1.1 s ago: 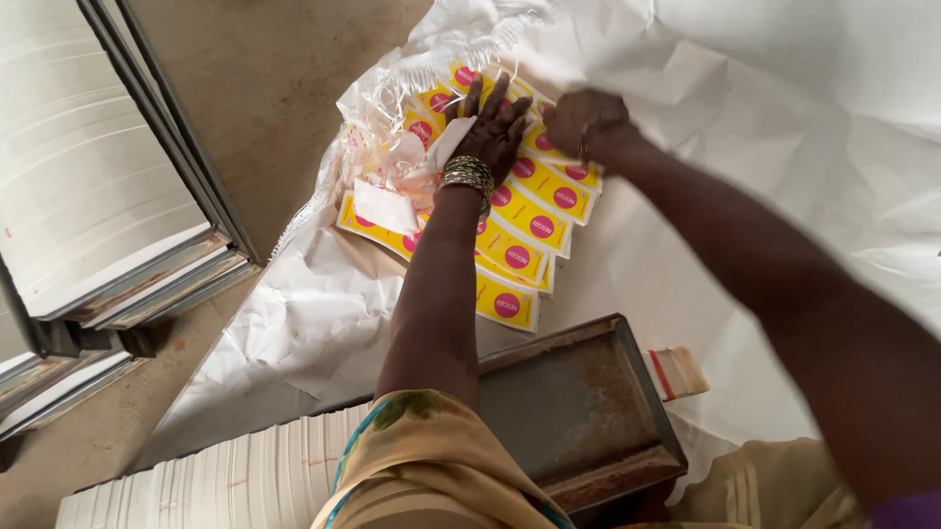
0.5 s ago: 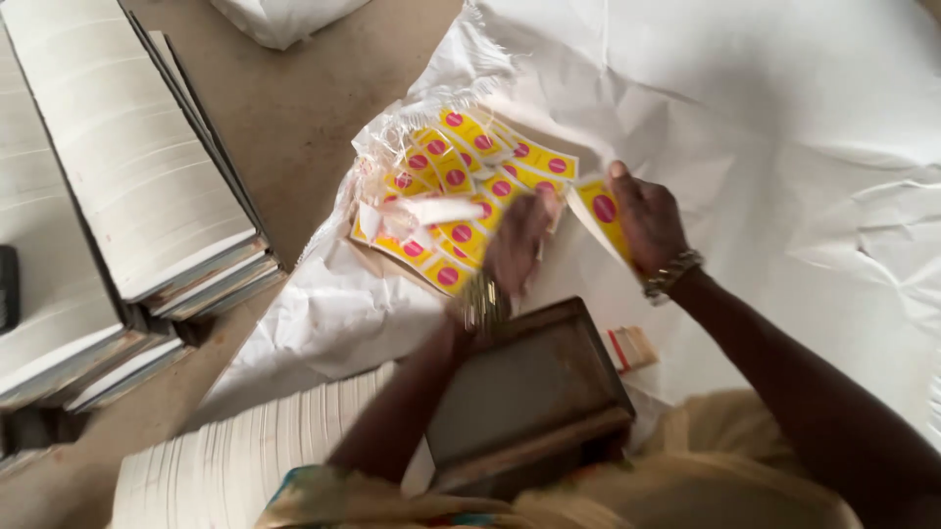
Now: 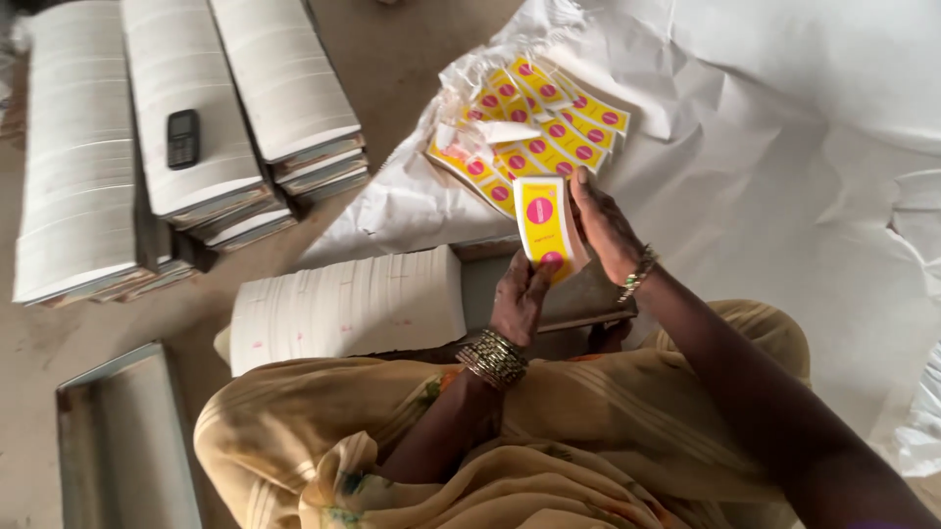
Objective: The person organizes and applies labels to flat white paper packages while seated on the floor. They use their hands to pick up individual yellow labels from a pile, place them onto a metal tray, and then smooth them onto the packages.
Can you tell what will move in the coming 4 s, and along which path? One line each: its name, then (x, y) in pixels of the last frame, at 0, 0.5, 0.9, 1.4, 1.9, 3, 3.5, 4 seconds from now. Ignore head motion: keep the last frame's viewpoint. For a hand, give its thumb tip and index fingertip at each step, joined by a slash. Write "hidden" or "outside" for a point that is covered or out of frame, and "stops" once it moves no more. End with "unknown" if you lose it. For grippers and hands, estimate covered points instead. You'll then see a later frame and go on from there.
stack of yellow labels: (544, 225) (530, 261) (522, 253) (518, 264) (506, 262) (452, 289) hidden hidden
left hand: (547, 264)/(548, 256) (510, 278)/(506, 265) (513, 273)/(507, 257) (498, 277)/(495, 263) (506, 262)/(484, 249) (442, 262)/(430, 251) (467, 255)/(459, 248) (541, 168)/(538, 148)
right hand: (572, 175)/(551, 192) (558, 269)/(554, 247) (526, 249)/(522, 222) (545, 272)/(536, 251) (525, 273)/(524, 251) (445, 305)/(467, 272) (562, 185)/(578, 186) (567, 119)/(575, 114)

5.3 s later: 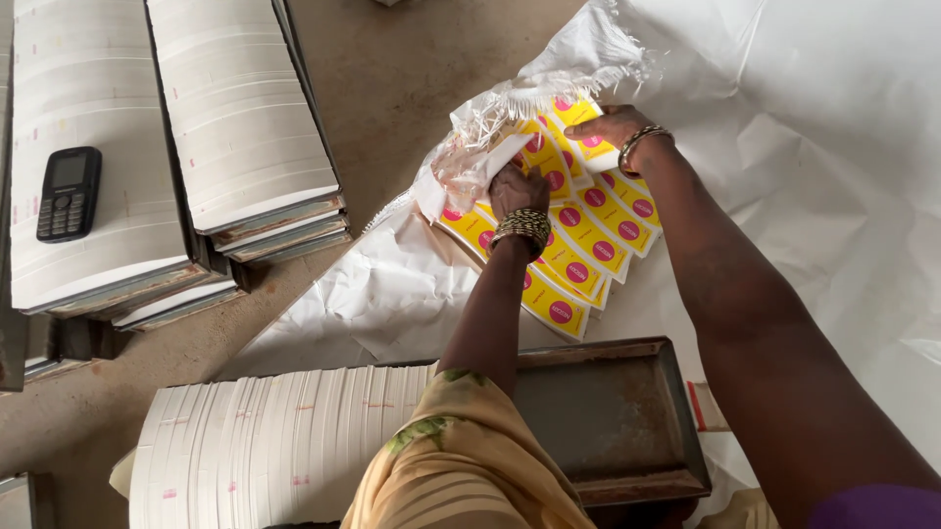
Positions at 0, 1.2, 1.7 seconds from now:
stack of yellow labels: (585, 131) (656, 209) (582, 397)
stack of yellow labels: (543, 159) (590, 223) (525, 432)
left hand: (539, 167)/(517, 159) (594, 222)/(584, 215) (544, 428)/(527, 395)
right hand: (568, 133)/(587, 117) (636, 227)/(630, 219) (580, 418)/(602, 385)

